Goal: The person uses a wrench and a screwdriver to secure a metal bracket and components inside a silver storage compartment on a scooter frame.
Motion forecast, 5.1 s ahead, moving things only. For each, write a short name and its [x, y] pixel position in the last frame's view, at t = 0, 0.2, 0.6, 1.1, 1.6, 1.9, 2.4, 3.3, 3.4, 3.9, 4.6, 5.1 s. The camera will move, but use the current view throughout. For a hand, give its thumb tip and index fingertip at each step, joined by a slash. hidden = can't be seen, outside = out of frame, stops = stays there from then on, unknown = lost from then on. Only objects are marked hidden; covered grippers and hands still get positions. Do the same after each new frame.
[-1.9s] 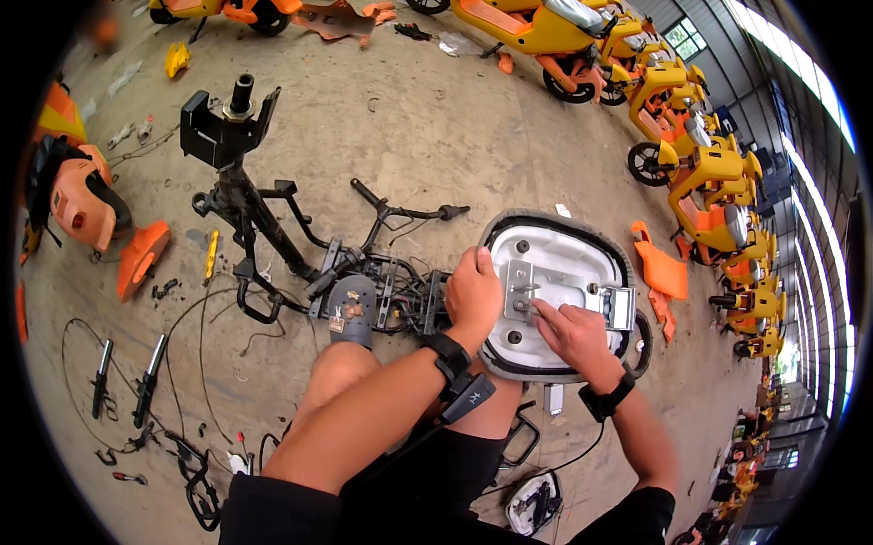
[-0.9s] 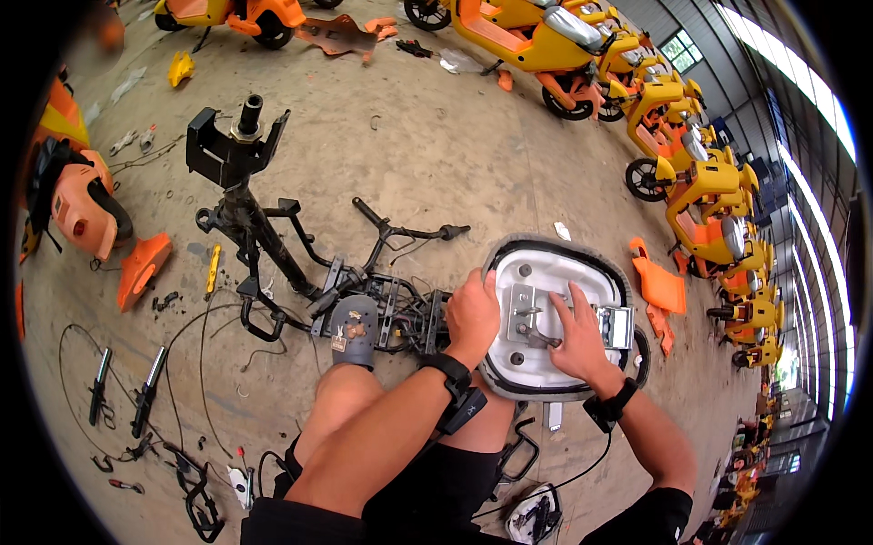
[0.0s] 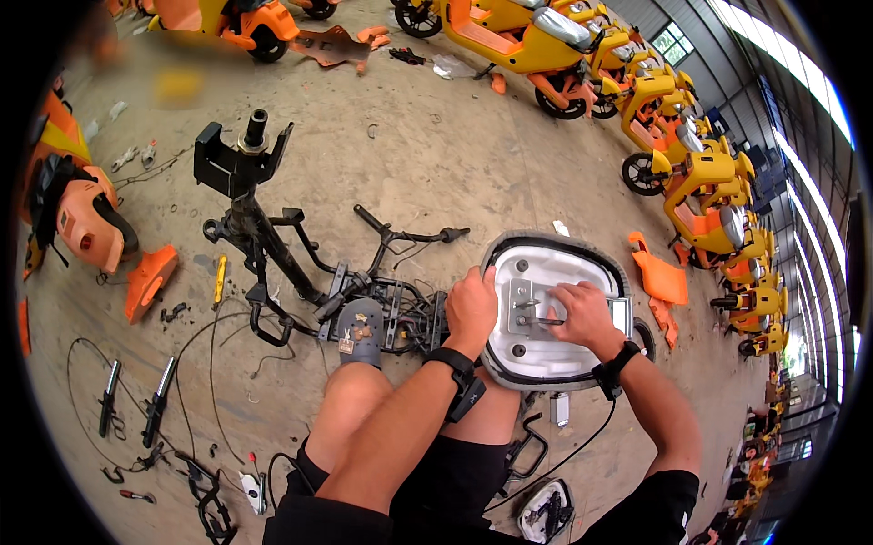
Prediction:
scooter seat with white underside and metal bracket: [554, 311] [555, 315] [540, 305] [539, 312] [533, 309] [537, 311] [532, 309] [532, 308] [530, 308] [532, 310] [537, 318] [538, 314]
dark metal wrench: [543, 322] [543, 322] [534, 313] [567, 315] [553, 309] [552, 299] [548, 273] [553, 365] [540, 353] [523, 308] [501, 318] [499, 315]
left hand: [492, 269]/[479, 280] [496, 271]/[483, 281] [490, 268]/[465, 260] [549, 294]/[558, 271] [547, 317]/[546, 297] [547, 301]/[546, 279] [547, 285]/[540, 275] [537, 366]/[552, 361] [533, 361]/[546, 351] [512, 325]/[516, 332] [494, 319]/[478, 317] [495, 308]/[476, 307]
right hand: [554, 311]/[554, 294] [554, 311]/[558, 299] [550, 318]/[558, 284] [611, 317]/[634, 300] [603, 322]/[622, 305] [605, 324]/[622, 309] [603, 322]/[620, 306] [606, 323]/[622, 312] [606, 322]/[622, 312] [608, 323]/[620, 316] stops

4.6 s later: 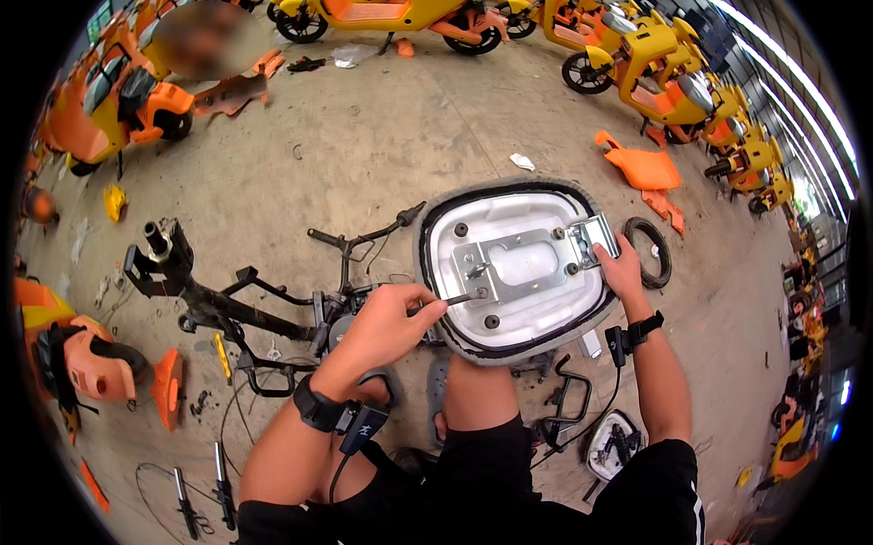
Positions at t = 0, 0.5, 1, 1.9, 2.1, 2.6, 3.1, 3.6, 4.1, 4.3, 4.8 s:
scooter seat with white underside and metal bracket: [517, 268] [516, 264] [512, 264] [512, 265] [512, 265] [514, 259] [515, 260] [507, 260] [501, 261] stops
dark metal wrench: [454, 300] [454, 296] [450, 289] [461, 310] [464, 313] [500, 309] [522, 283] [537, 288] [471, 292] stops
left hand: [445, 305]/[432, 307] [444, 292]/[429, 296] [436, 289]/[406, 300] [455, 330]/[426, 346] [464, 332]/[444, 358] [529, 323]/[529, 342] [553, 288]/[558, 300] [518, 311]/[511, 297] [462, 287]/[458, 279] [459, 287]/[458, 278] [453, 284]/[457, 276]
right hand: [598, 246]/[611, 233] [599, 246]/[611, 233] [598, 246]/[611, 232] [597, 246]/[609, 233] [595, 246]/[609, 233] [596, 247]/[608, 235] [597, 247]/[608, 235] [587, 245]/[601, 235] [583, 246]/[594, 234] stops

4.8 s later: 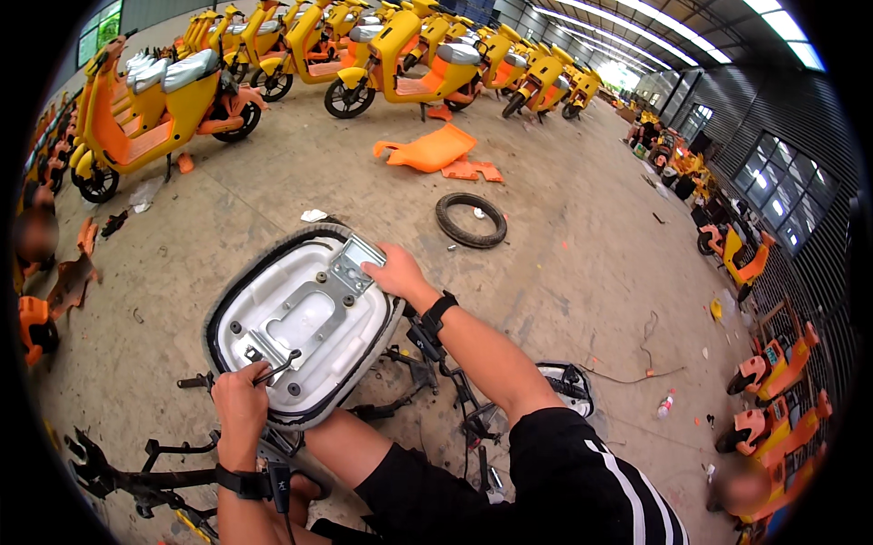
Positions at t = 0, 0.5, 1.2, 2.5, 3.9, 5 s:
dark metal wrench: [276, 369] [274, 365] [276, 365] [279, 365] [288, 355] [295, 362]
left hand: [263, 374]/[262, 366] [266, 375]/[262, 368] [265, 375]/[264, 364] [268, 373]/[263, 363] [280, 368]/[270, 368] [284, 373]/[276, 368]

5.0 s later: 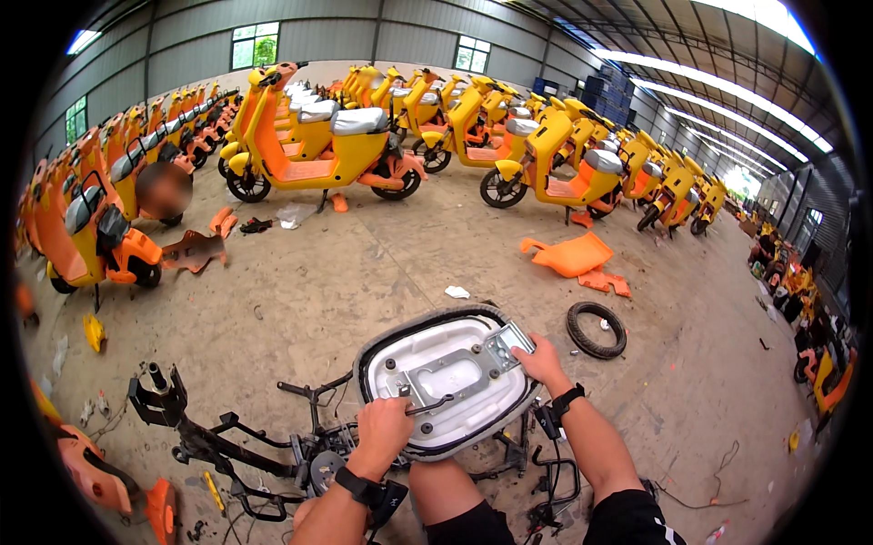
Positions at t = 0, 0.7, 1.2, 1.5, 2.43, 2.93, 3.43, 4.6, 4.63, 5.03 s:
scooter seat with white underside and metal bracket: [446, 380] [440, 380] [438, 380] [439, 380] [439, 383] [456, 385] [472, 382] [464, 403] stops
dark metal wrench: [427, 407] [415, 402] [409, 402] [410, 401] [412, 404] [439, 406] [452, 404] [439, 422] stops
left hand: [414, 413]/[407, 407] [408, 410]/[397, 402] [402, 410]/[393, 398] [404, 411]/[394, 400] [404, 411]/[398, 398] [417, 409]/[413, 413] [423, 410]/[423, 410] [431, 432]/[413, 427] stops
right hand: [513, 349]/[525, 339] [506, 348]/[517, 341] [506, 348]/[514, 341] [507, 348]/[516, 342] [507, 349]/[516, 340] [518, 353]/[529, 343] [528, 350]/[536, 342] [529, 370]/[537, 350] stops

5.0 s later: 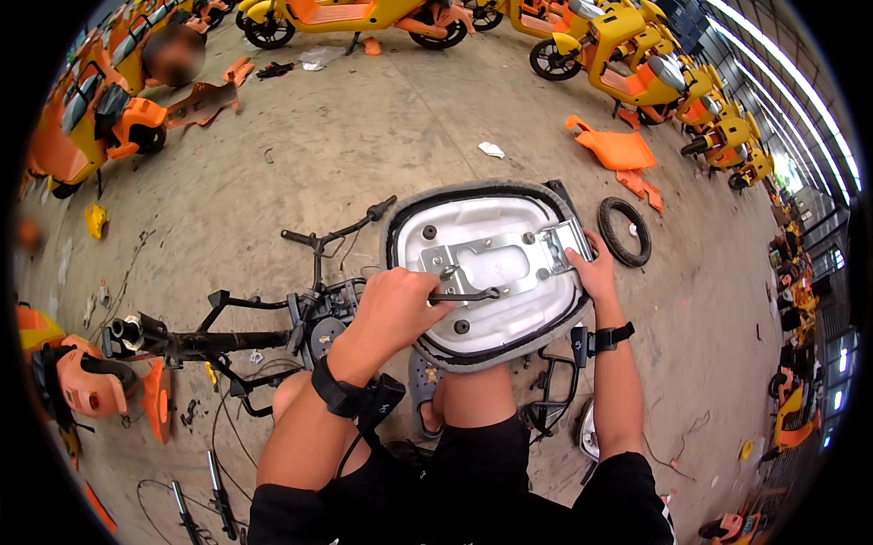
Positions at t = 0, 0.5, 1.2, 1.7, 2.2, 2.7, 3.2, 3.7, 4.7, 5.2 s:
dark metal wrench: [462, 296] [471, 299] [491, 323] [509, 316] [520, 314] [494, 283] [419, 256] [395, 238] [419, 256] [411, 264]
left hand: [451, 308]/[434, 295] [448, 304]/[446, 288] [480, 322]/[483, 306] [491, 325]/[493, 312] [509, 325]/[504, 309] [487, 296]/[485, 279] [413, 267]/[406, 257] [395, 255]/[389, 252] [425, 260]/[405, 259] [409, 266]/[382, 268]

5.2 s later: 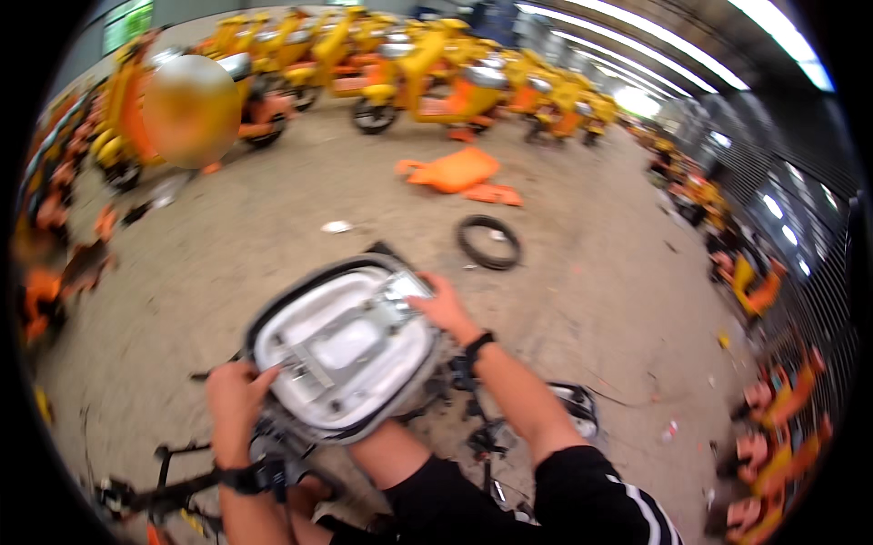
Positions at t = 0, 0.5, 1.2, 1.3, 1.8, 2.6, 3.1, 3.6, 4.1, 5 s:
scooter seat with white underside and metal bracket: [346, 347] [343, 348] [348, 347] [347, 349] [358, 345] stops
dark metal wrench: [280, 369] [279, 370] [280, 363] [279, 365] [270, 371] [276, 373] [280, 378] [290, 387] [284, 387] [296, 370]
left hand: [278, 372]/[261, 381] [276, 379]/[246, 381] [272, 369]/[243, 372] [274, 375]/[245, 380] [307, 438]/[246, 378] [310, 432]/[256, 375] [308, 431]/[266, 390] [313, 436]/[286, 401] [296, 416]/[278, 393] [318, 406]/[295, 382]
right hand: [411, 299]/[420, 275] [411, 300]/[418, 276] [415, 299]/[422, 276] [414, 299]/[421, 275] [419, 294]/[425, 271] [425, 288]/[434, 265] [425, 289]/[433, 266] stops

